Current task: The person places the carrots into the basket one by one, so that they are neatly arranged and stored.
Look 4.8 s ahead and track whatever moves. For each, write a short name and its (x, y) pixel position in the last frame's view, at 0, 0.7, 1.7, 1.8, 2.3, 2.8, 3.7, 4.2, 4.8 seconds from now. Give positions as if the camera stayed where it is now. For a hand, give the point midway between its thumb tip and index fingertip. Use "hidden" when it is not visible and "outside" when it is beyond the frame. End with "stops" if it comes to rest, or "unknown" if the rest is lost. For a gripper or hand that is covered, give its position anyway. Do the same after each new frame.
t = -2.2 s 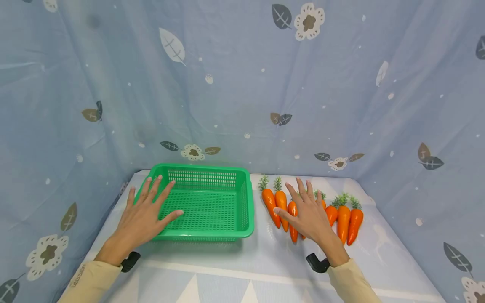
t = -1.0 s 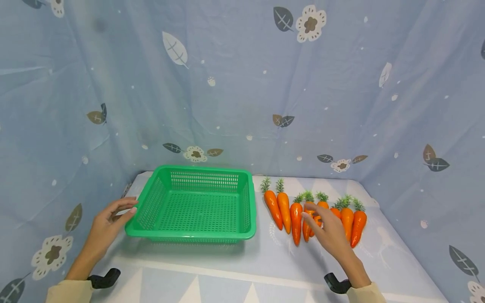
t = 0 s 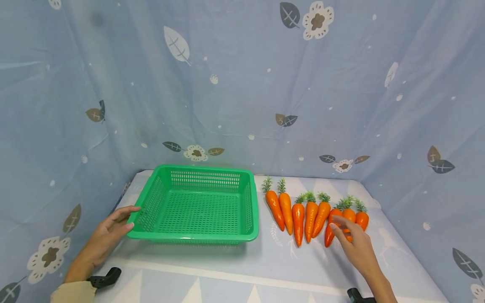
orange toy carrot: (362, 221) (362, 221) (362, 221) (362, 221) (362, 221) (357, 229) (359, 233) (363, 233) (363, 226)
right hand: (330, 222) (343, 219) (346, 213) (348, 212) (362, 216) (361, 215) (362, 218) (369, 217) (370, 212)

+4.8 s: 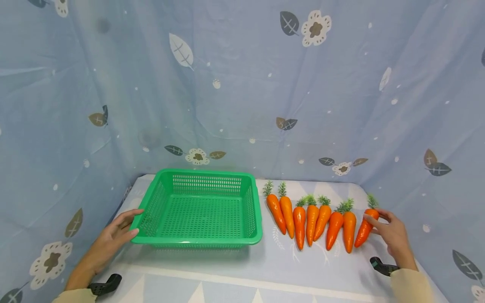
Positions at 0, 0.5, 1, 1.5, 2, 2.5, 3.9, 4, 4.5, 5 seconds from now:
orange toy carrot: (367, 226) (355, 218) (337, 210) (316, 204) (297, 197) (274, 195) (215, 201) (211, 201) (191, 205) (181, 209)
right hand: (371, 214) (357, 203) (338, 194) (317, 189) (297, 182) (272, 179) (209, 184) (205, 185) (183, 190) (174, 196)

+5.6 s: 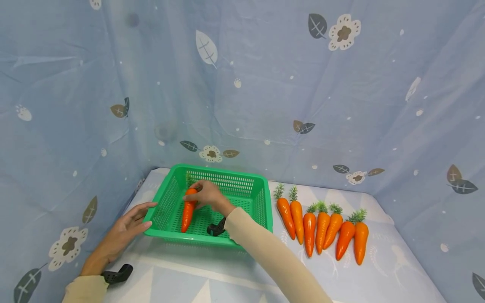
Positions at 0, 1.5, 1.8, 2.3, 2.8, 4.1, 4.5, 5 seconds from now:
right hand: (184, 196) (216, 174) (239, 174) (279, 181) (321, 200) (362, 227) stops

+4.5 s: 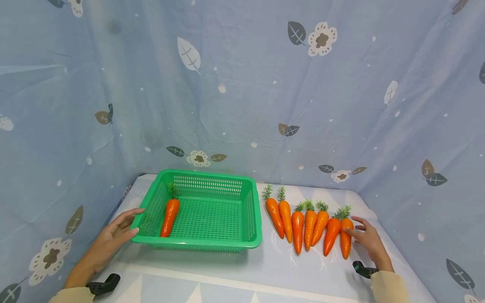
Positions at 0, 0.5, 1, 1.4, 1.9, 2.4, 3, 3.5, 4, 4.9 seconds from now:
orange toy carrot: (346, 237) (347, 239) (353, 242) (356, 238) (351, 230) (338, 223) (322, 219) (310, 218) (296, 215) (270, 210)
right hand: (347, 224) (346, 225) (351, 227) (357, 225) (351, 215) (338, 207) (321, 202) (309, 199) (293, 196) (267, 191)

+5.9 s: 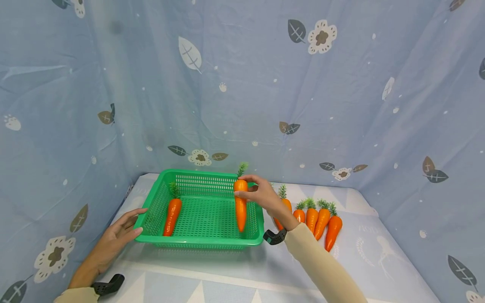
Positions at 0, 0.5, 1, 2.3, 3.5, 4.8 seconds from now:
orange toy carrot: (241, 204) (225, 207) (214, 209) (192, 213) (186, 215) (188, 215)
right hand: (235, 187) (217, 191) (206, 195) (184, 200) (183, 203) (240, 180)

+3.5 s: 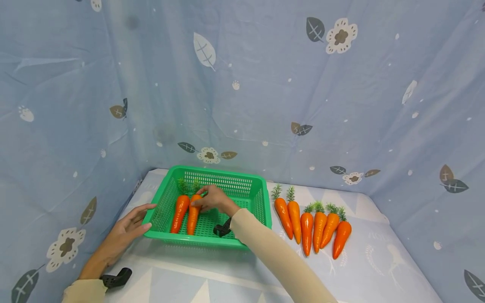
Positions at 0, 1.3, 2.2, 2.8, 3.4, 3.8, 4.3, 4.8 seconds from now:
orange toy carrot: (342, 238) (342, 238) (342, 238) (342, 238) (350, 242) (350, 242) (353, 245) (354, 246)
right hand: (191, 201) (249, 180) (314, 207) (337, 216) (344, 224) stops

